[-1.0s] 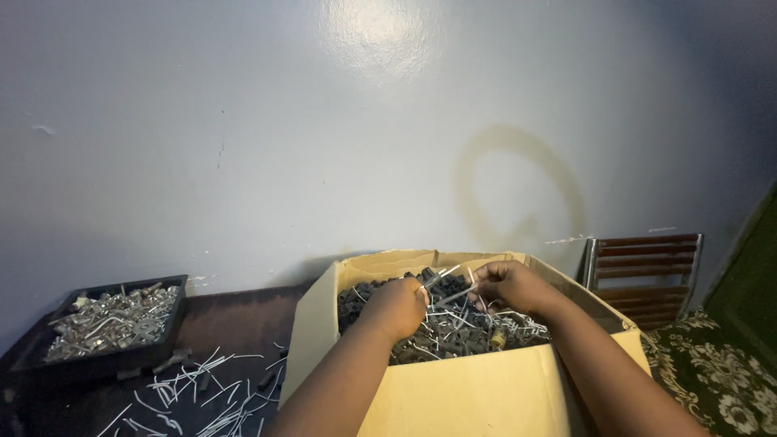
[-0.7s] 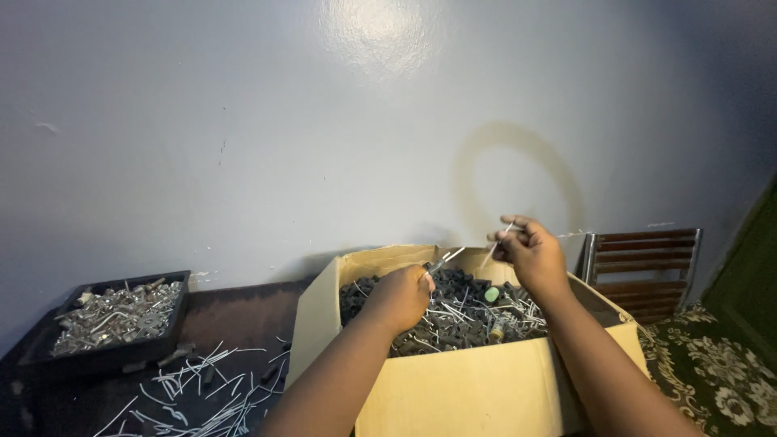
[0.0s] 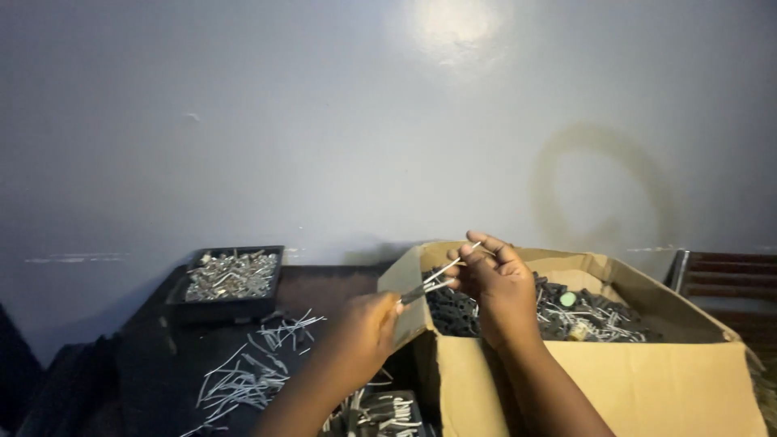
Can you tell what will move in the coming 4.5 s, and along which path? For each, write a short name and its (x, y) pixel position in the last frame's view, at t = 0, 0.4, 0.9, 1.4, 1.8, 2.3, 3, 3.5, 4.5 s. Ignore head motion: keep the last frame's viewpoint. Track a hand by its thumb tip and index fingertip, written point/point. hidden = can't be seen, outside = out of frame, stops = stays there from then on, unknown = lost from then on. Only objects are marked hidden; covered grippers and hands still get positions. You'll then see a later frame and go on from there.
black rubber sleeve with metal wire ends: (413, 295) (386, 307) (380, 312) (381, 314) (382, 314) (382, 314) (384, 318) (385, 317) (330, 410)
thin silver wire: (452, 263) (432, 276) (426, 288) (430, 286) (422, 289) (429, 286) (434, 289) (412, 303) hidden
left hand: (400, 310)/(396, 322) (373, 323)/(384, 316) (367, 327)/(375, 315) (368, 327)/(379, 321) (369, 328)/(388, 326) (367, 328)/(387, 331) (368, 328)/(389, 330) (371, 329)/(391, 330) (312, 394)/(326, 402)
right hand: (466, 251)/(470, 238) (447, 264)/(448, 263) (438, 275)/(439, 272) (447, 274)/(447, 265) (435, 283)/(434, 272) (445, 276)/(445, 267) (452, 274)/(450, 267) (430, 289)/(425, 280) (422, 297)/(415, 307)

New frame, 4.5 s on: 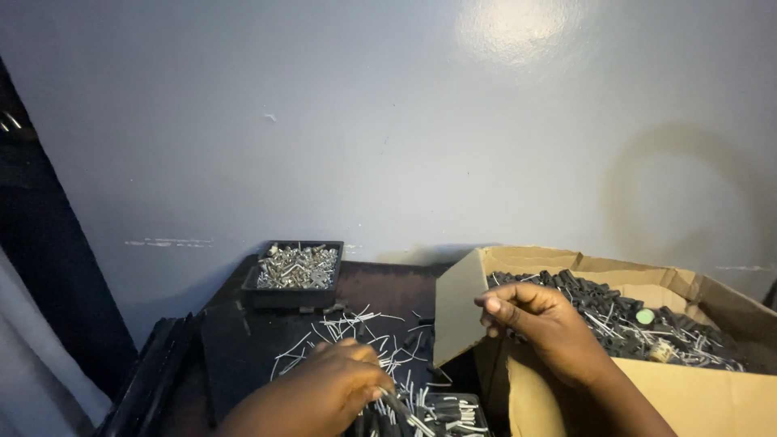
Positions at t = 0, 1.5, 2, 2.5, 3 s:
left hand: (379, 389)/(391, 398) (330, 375)/(334, 362) (386, 334)/(385, 324) (580, 318)/(570, 319) (594, 312)/(584, 321)
right hand: (492, 302)/(484, 312) (514, 304)/(509, 310) (629, 286)/(622, 293) (613, 335)/(604, 326) (610, 303)/(602, 313)

